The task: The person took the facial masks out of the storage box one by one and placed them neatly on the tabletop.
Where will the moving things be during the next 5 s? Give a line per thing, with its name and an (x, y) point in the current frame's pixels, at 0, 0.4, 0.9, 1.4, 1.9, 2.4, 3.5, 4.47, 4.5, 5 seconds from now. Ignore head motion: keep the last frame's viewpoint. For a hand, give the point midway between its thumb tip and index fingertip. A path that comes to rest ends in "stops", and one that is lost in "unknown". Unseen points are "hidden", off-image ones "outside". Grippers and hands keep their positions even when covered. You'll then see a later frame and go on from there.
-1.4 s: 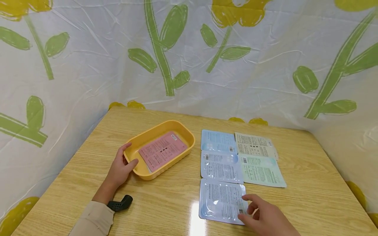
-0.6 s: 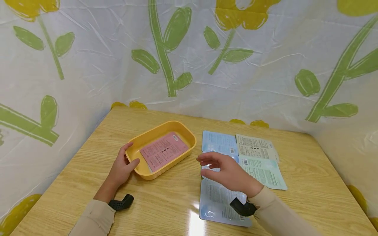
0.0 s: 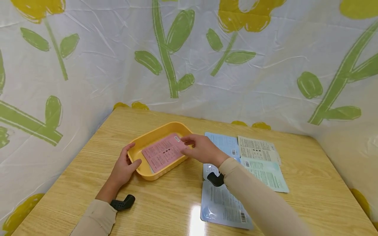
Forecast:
pink facial mask packet: (164, 152) (164, 152) (164, 152) (164, 152) (164, 153) (162, 153) (162, 148) (181, 141) (182, 141) (194, 141)
right hand: (186, 146) (181, 143) (181, 144) (182, 146) (183, 147) (180, 146) (175, 143) (195, 141) (196, 141) (211, 141)

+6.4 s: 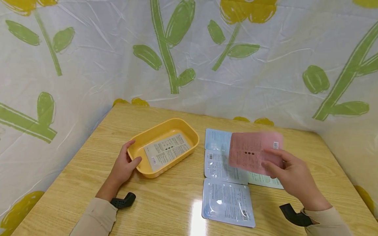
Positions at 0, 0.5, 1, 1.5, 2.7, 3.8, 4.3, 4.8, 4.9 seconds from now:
pink facial mask packet: (255, 153) (278, 170) (288, 191) (284, 202) (279, 209) (278, 208) (285, 205) stops
right hand: (271, 156) (293, 175) (304, 193) (303, 202) (297, 213) (300, 209) (290, 191) (259, 172) (251, 167)

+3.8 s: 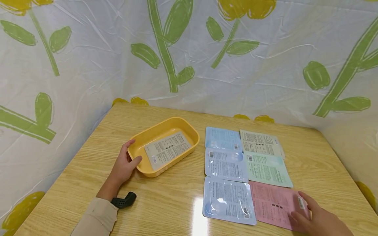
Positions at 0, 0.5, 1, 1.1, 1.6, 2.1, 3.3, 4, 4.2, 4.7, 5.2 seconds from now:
pink facial mask packet: (279, 206) (286, 202) stops
beige facial mask packet: (168, 150) (168, 150) (168, 150) (168, 150) (168, 150) (168, 150) (165, 151) (163, 150) (165, 147) (166, 144) (176, 137)
right hand: (301, 206) (291, 189) (260, 170) (251, 165) (204, 146) (184, 143) (182, 149) (183, 145) (184, 143) (186, 140) (194, 134)

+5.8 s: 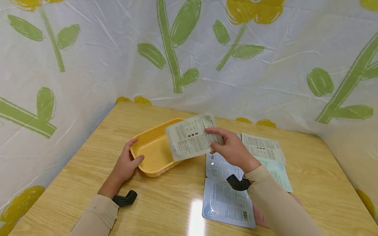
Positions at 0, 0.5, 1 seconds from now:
beige facial mask packet: (193, 137) (213, 147) (233, 168)
right hand: (214, 138) (235, 151) (254, 171)

